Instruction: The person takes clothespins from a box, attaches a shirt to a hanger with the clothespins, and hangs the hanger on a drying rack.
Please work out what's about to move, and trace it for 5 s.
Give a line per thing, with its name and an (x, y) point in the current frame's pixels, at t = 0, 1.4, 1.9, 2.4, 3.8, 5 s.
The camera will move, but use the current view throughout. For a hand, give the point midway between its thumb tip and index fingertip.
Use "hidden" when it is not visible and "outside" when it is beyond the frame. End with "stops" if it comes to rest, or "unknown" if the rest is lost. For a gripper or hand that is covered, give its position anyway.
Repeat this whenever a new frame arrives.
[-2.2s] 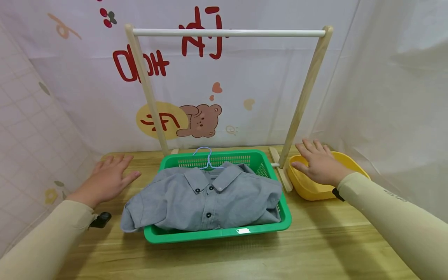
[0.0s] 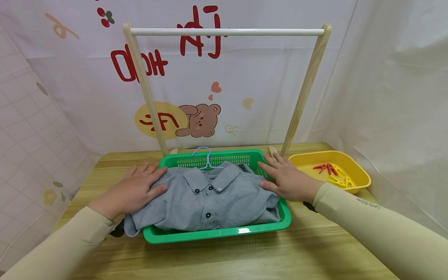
gray collared shirt: (207, 199) (208, 199) (208, 198) (208, 198) (209, 197) (210, 190)
light blue hanger: (209, 163) (208, 164) (208, 163) (208, 163) (208, 156) (211, 142)
right hand: (260, 174) (258, 179) (259, 181) (260, 180) (262, 176) (268, 165)

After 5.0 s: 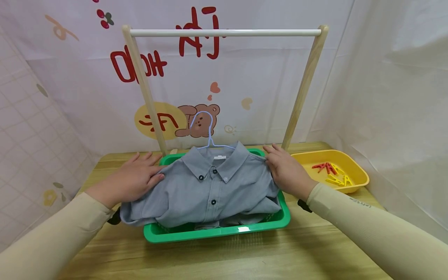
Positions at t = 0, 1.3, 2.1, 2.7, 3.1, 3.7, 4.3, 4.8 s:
light blue hanger: (211, 142) (215, 127) (215, 134) (215, 137) (214, 138) (214, 138) hidden hidden
left hand: (165, 173) (165, 155) stops
right hand: (267, 164) (271, 149) (271, 153) (270, 154) (269, 155) (272, 153) (299, 146) (316, 156)

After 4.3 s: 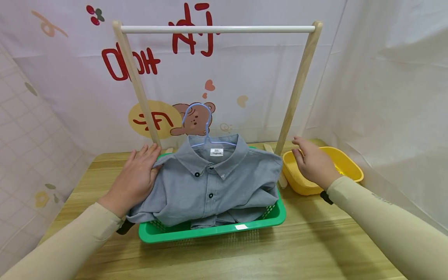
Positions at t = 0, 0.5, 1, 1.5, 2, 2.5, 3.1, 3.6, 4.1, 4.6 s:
right hand: (295, 145) (312, 155) (324, 173) (329, 177) (328, 178) (328, 178) (329, 176) (330, 176) (318, 167) (305, 157)

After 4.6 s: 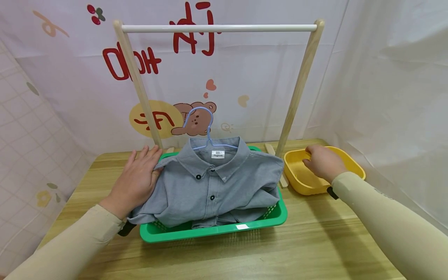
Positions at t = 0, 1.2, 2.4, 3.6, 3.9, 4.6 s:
gray collared shirt: (209, 187) hidden (209, 187) (210, 191) (209, 192) (209, 197)
yellow clothespin: hidden (267, 143) (240, 148) (197, 161) (184, 164) (167, 168)
right hand: (307, 158) (265, 144) (240, 152) (197, 167) (183, 168) (166, 172)

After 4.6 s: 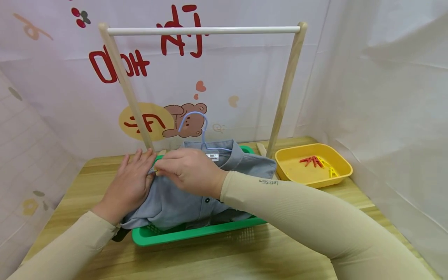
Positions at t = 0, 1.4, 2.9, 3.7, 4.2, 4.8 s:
gray collared shirt: (202, 198) (202, 196) (203, 191) stops
yellow clothespin: (158, 170) (163, 160) stops
right hand: (156, 174) (160, 163) (203, 156) (263, 138) (296, 141) (293, 166)

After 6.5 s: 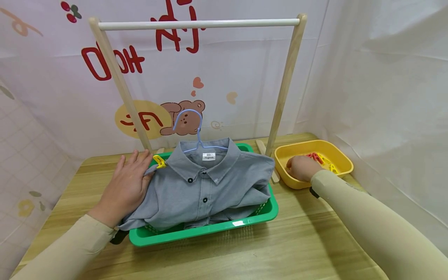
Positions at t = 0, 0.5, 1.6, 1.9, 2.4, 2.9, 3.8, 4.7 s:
yellow clothespin: hidden hidden (288, 157) (286, 151) (277, 144) (262, 145) (250, 146) (244, 152)
right hand: (288, 171) (291, 171) (288, 159) (285, 153) (278, 145) (266, 142) (256, 143) (248, 149)

